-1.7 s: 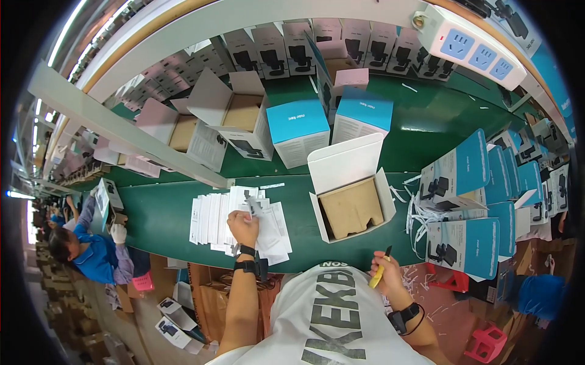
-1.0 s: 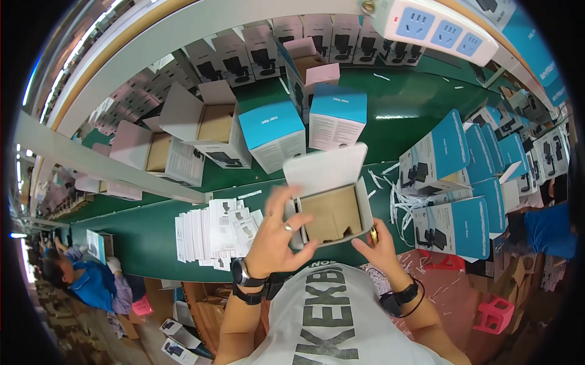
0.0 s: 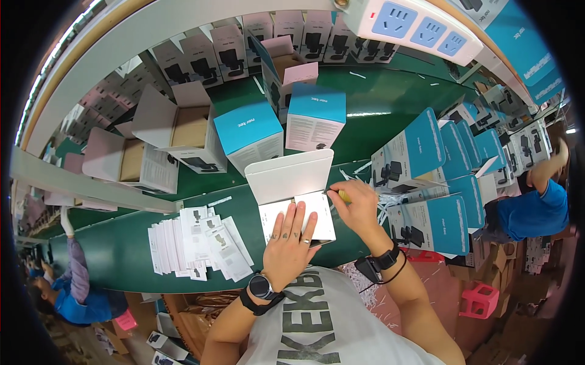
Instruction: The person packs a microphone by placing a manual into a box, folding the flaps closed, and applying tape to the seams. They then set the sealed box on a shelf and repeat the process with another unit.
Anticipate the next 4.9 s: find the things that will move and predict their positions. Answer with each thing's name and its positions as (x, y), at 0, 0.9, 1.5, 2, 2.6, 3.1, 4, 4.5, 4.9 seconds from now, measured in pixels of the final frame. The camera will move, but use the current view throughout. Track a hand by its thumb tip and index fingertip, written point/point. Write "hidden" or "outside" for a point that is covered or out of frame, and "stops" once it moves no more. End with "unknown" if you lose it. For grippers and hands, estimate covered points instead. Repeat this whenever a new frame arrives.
yellow utility knife: (343, 195) (360, 211) (275, 209) (286, 231) (332, 245) (270, 244) (344, 266) (343, 260) (351, 250)
white and teal microphone box: (295, 210) (294, 210) (295, 211) (298, 210) (295, 231) (295, 238) (300, 228) (305, 222) (306, 214)
left hand: (317, 248)/(316, 213) (314, 252)/(310, 219) (300, 261)/(303, 240) (296, 258)/(300, 240) (301, 266)/(303, 241) (286, 271)/(287, 257) (282, 256)/(277, 229) (291, 254)/(292, 230) (319, 243)/(324, 212)
right hand: (332, 194)/(336, 191) (346, 216)/(351, 205) (276, 216)/(275, 210) (285, 235)/(286, 222) (327, 245)/(323, 237) (264, 250)/(261, 246) (326, 265)/(330, 244) (334, 251)/(337, 237) (330, 243)/(330, 232)

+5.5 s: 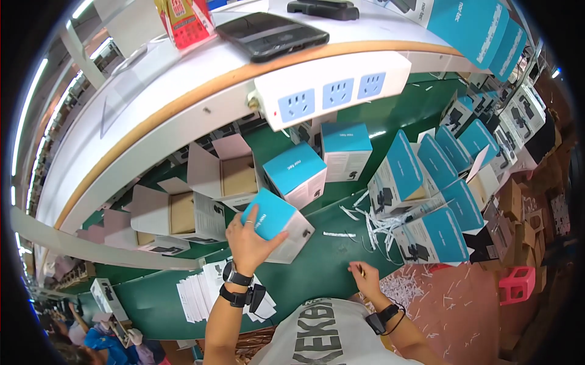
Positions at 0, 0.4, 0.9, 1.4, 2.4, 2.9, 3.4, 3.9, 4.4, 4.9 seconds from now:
yellow utility knife: (360, 270) (336, 185) hidden hidden (346, 200) (327, 199) (317, 194) hidden hidden hidden
white and teal microphone box: (277, 226) (294, 203) (339, 166) (403, 113) hidden hidden hidden hidden hidden hidden
white and teal microphone box: (346, 151) (346, 151) (387, 139) hidden hidden hidden hidden hidden hidden hidden
open microphone box: hidden hidden hidden hidden (298, 175) (308, 170) (297, 179) (292, 253) (148, 321) (143, 295)
open microphone box: (232, 175) (232, 175) (232, 175) (232, 175) (232, 175) (268, 183) (262, 198) (266, 296) (167, 359) (153, 324)
open microphone box: (181, 214) (181, 214) (181, 214) (181, 214) (181, 214) (199, 217) (231, 214) (237, 340) outside (162, 356)
left hand: (287, 241)/(261, 211) (302, 216)/(277, 190) (346, 175)/(329, 151) (407, 122)/(393, 106) (294, 190)/(295, 182) (177, 244)/(179, 239) (206, 202)/(208, 197) (224, 362)/(226, 350) outside outside/(158, 360)
right hand: (353, 270)/(351, 266) (327, 186)/(332, 168) (352, 143)/(363, 136) (377, 245)/(372, 248) (345, 171)/(340, 169) (319, 175)/(314, 178) (312, 178)/(309, 177) (291, 255)/(285, 253) (135, 309)/(140, 311) (138, 285)/(140, 289)

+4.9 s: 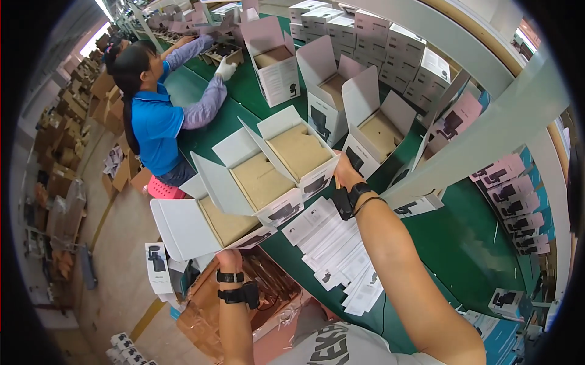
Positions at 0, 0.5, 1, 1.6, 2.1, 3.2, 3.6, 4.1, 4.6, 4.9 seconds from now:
yellow utility knife: hidden hidden (422, 337) (435, 345) (445, 350) (468, 329) (485, 319) (486, 316) (474, 328) (478, 333)
open microphone box: (297, 155) (308, 161) stops
open microphone box: (224, 221) (232, 238) (239, 224) stops
white and teal microphone box: (420, 190) (420, 190) (440, 186) (454, 322) (453, 307) (455, 303) stops
folded paper manual: hidden hidden hidden (426, 286) (391, 264) hidden hidden hidden hidden hidden
left hand: (209, 237)/(217, 223) (236, 256)/(242, 243) (455, 214)/(462, 203) (427, 300)/(428, 289) (395, 274)/(385, 269) (463, 336)/(482, 314) (454, 334)/(477, 314) (455, 331)/(478, 311) (455, 331)/(477, 311) (453, 332)/(471, 315)
right hand: (324, 150)/(317, 154) (351, 190)/(347, 191) (425, 323)/(422, 318) (467, 336)/(474, 328) (447, 343)/(452, 334) (467, 324)/(472, 319) (484, 315)/(486, 314) (484, 312)/(486, 313) (470, 328)/(475, 324) (474, 330)/(479, 326)

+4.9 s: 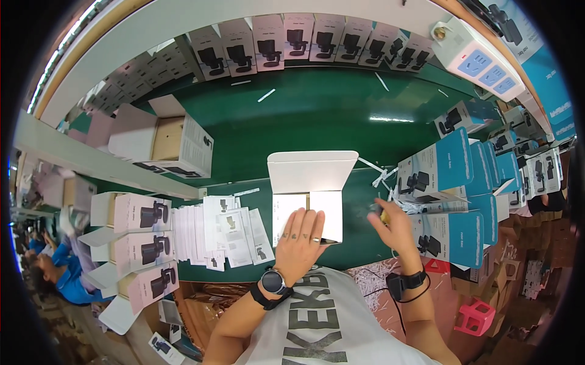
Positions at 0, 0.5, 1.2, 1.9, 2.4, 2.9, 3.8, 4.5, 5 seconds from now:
yellow utility knife: (383, 214) (284, 200) (385, 208) (287, 238) (289, 249) (369, 258) (357, 248) (381, 230) (398, 227)
white and teal microphone box: (308, 208) (305, 202) (309, 207) (310, 231) (308, 230) (313, 223) (317, 212) (353, 198) (390, 116)
left hand: (325, 246)/(321, 215) (312, 255)/(316, 233) (313, 255)/(323, 229) (302, 261)/(303, 249) (301, 265)/(300, 252) (303, 254)/(289, 221) (307, 246)/(310, 218) (359, 230)/(362, 186) (399, 120)/(384, 90)
right hand: (370, 216)/(374, 206) (281, 202)/(285, 200) (373, 205)/(375, 191) (281, 243)/(274, 233) (286, 260)/(282, 250) (353, 259)/(360, 229) (351, 239)/(351, 228) (370, 223)/(372, 215) (389, 228)/(385, 220)

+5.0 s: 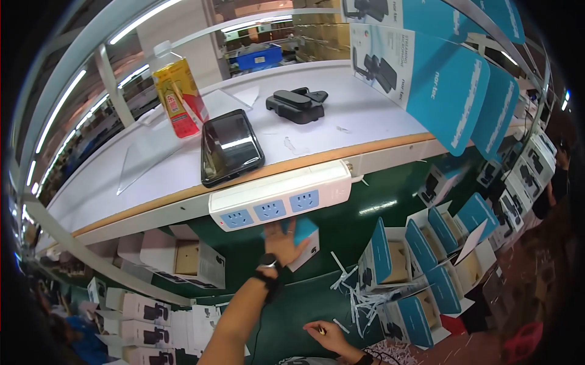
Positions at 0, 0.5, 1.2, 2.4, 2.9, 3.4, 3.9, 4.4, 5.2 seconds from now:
yellow utility knife: (321, 329) (311, 348) (281, 352) (278, 332) (278, 313) (274, 306) (274, 306) (278, 320) (226, 317)
white and teal microphone box: (300, 241) (287, 249) stops
white and teal microphone box: (190, 258) (184, 271) (260, 328) (245, 320) stops
left hand: (307, 243)/(291, 220) (204, 282)/(196, 264) (207, 342)/(192, 338) (236, 336)/(224, 316) (259, 344)/(252, 326) (256, 341)/(251, 323) (257, 341)/(251, 324) (257, 342)/(251, 324) (251, 352)/(247, 335)
right hand: (310, 331)/(307, 325) (302, 337)/(297, 335) (272, 336)/(281, 326) (265, 331)/(275, 321) (270, 313)/(273, 310) (265, 307)/(269, 308) (266, 307)/(272, 306) (272, 325)/(275, 319) (225, 320)/(222, 313)

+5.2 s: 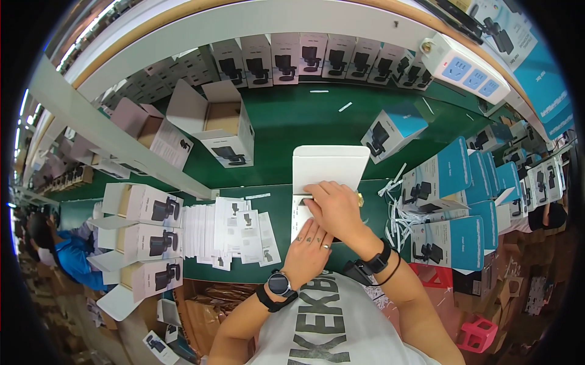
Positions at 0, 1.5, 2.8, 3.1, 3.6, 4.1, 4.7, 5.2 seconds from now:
yellow utility knife: (315, 198) (340, 228) (397, 197) (376, 261) (371, 251) (362, 252) (379, 236) (414, 266)
white and teal microphone box: (325, 205) (320, 228) (324, 230) (334, 229) (340, 215) (340, 210) (364, 204) (410, 118)
white tape backing strip: hidden (319, 245) (369, 217) hidden hidden hidden hidden hidden
left hand: (328, 252)/(332, 227) (324, 253)/(325, 237) (322, 254)/(319, 223) (312, 254)/(318, 222) (318, 243)/(323, 222) (344, 236)/(352, 206) (358, 229)/(369, 192) (404, 125)/(399, 104)
right hand: (311, 203)/(310, 193) (331, 234)/(326, 222) (369, 214)/(375, 197) (358, 265)/(363, 236) (361, 245)/(366, 231) (358, 241)/(362, 226) (376, 233)/(379, 222) (418, 249)/(414, 247)

